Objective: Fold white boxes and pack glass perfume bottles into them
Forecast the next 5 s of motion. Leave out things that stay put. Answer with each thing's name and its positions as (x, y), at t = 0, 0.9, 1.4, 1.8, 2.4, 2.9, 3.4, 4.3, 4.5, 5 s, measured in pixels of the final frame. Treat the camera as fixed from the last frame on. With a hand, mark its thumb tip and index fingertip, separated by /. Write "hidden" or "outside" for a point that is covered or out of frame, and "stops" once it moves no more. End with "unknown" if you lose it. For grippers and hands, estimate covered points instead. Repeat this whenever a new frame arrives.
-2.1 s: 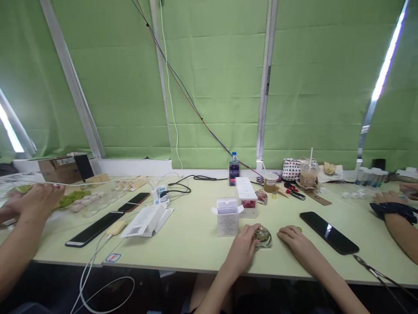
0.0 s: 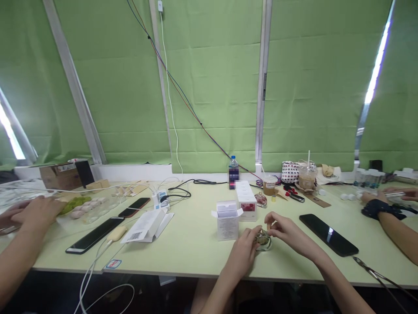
right hand: (269, 229)/(266, 227) (263, 223)/(257, 227) (264, 224)/(259, 228) (263, 225)/(258, 232) (264, 226)/(260, 233) (264, 229)/(259, 233) (266, 228)/(258, 230) (263, 225)/(261, 233) stops

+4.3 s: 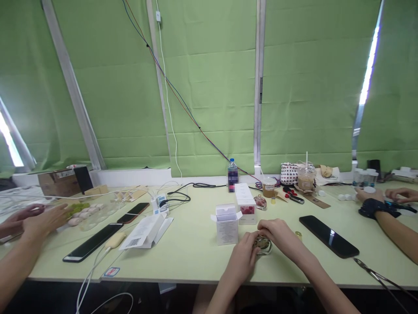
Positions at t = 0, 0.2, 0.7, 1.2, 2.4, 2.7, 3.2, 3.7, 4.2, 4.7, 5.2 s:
gold bottle cap: (298, 235) (298, 235) (298, 235) hidden (261, 227) (260, 230) stops
left hand: (257, 250)/(263, 233) (256, 250)/(263, 233) (256, 250)/(262, 234) (255, 250)/(261, 227) (256, 249)/(262, 231) (256, 249)/(261, 231) (256, 250)/(262, 231) (256, 249)/(261, 231) (256, 249)/(261, 231) (255, 250)/(258, 226) (256, 249)/(263, 231)
right hand: (263, 228)/(261, 236) (263, 228)/(261, 237) (264, 230)/(261, 237) (278, 228)/(276, 225) (264, 226)/(259, 225) (263, 229)/(255, 227) (263, 229)/(254, 228) (263, 230)/(254, 228) (264, 231)/(255, 229) (262, 228)/(258, 230) (265, 228)/(263, 232)

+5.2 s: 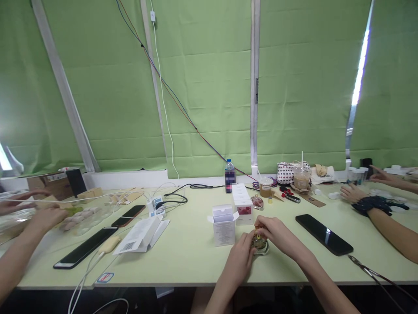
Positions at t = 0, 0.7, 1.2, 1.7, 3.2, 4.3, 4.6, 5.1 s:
glass perfume bottle: (260, 245) (260, 245) (260, 245) (260, 245) (256, 245) (251, 239) (246, 234) (240, 240)
white perfume box: (223, 228) (223, 228) (223, 228) (223, 228) (224, 224) (238, 235) (239, 234) (236, 237)
gold bottle cap: (257, 232) (258, 229) (257, 230) (258, 229) (257, 234) (264, 226) (259, 225) (249, 237)
left hand: (253, 250)/(259, 231) (253, 251)/(259, 233) (253, 249)/(259, 232) (253, 250)/(259, 231) (229, 234)/(226, 225) (234, 246)/(239, 240) (235, 246)/(237, 232) (235, 247)/(234, 229)
right hand: (261, 228)/(260, 232) (260, 231)/(252, 229) (263, 232)/(258, 236) (262, 234)/(255, 232) (262, 244)/(247, 231) (261, 234)/(256, 227) (258, 232)/(251, 223) (250, 239)/(242, 239)

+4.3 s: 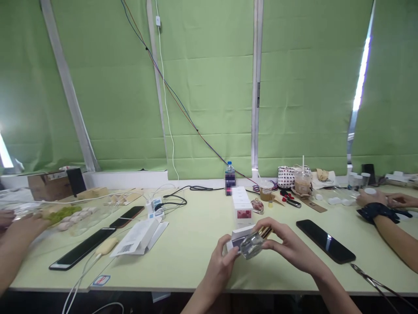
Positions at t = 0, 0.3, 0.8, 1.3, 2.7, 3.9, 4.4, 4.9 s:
glass perfume bottle: (251, 245) (246, 240) (240, 245) (239, 247) (239, 247) (237, 247) hidden hidden
gold bottle cap: (265, 232) (260, 230) (249, 242) (248, 245) (245, 244) hidden hidden hidden
left hand: (233, 251)/(239, 245) (235, 252)/(237, 237) stops
right hand: (262, 240)/(256, 233) (258, 237)/(251, 228) (250, 245)/(242, 244) (250, 245)/(239, 246) (249, 245)/(241, 248) (244, 245)/(237, 248) (243, 246)/(244, 254) (242, 245)/(246, 249)

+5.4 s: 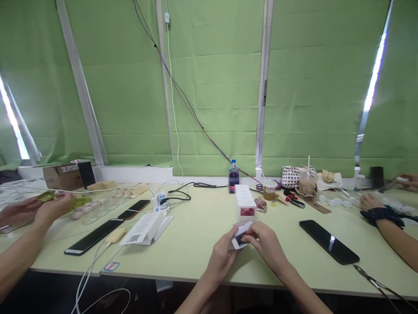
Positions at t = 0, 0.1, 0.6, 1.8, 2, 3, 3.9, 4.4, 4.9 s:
left hand: (238, 246)/(237, 228) (237, 246)/(237, 228) (234, 237)/(225, 219) (233, 236)/(224, 222) (233, 237)/(227, 220) (234, 237)/(235, 229) (236, 240)/(233, 230) stops
right hand: (247, 233)/(249, 240) (245, 233)/(248, 239) (255, 221)/(254, 220) (251, 225)/(247, 219) (254, 227)/(247, 218) (253, 222)/(250, 218) (245, 231)/(237, 225) (246, 228)/(236, 225) (246, 227)/(236, 225)

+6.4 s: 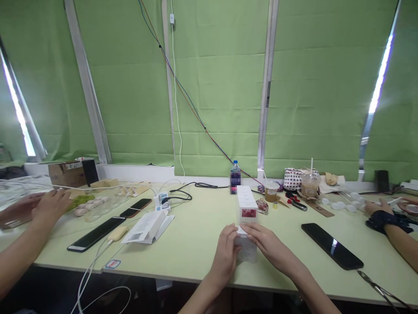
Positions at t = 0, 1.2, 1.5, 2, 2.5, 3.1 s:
right hand: (248, 235)/(237, 227) (252, 234)/(237, 230) (251, 232)/(238, 231) (254, 232)/(245, 232) (254, 241)/(245, 230) (255, 234)/(243, 231)

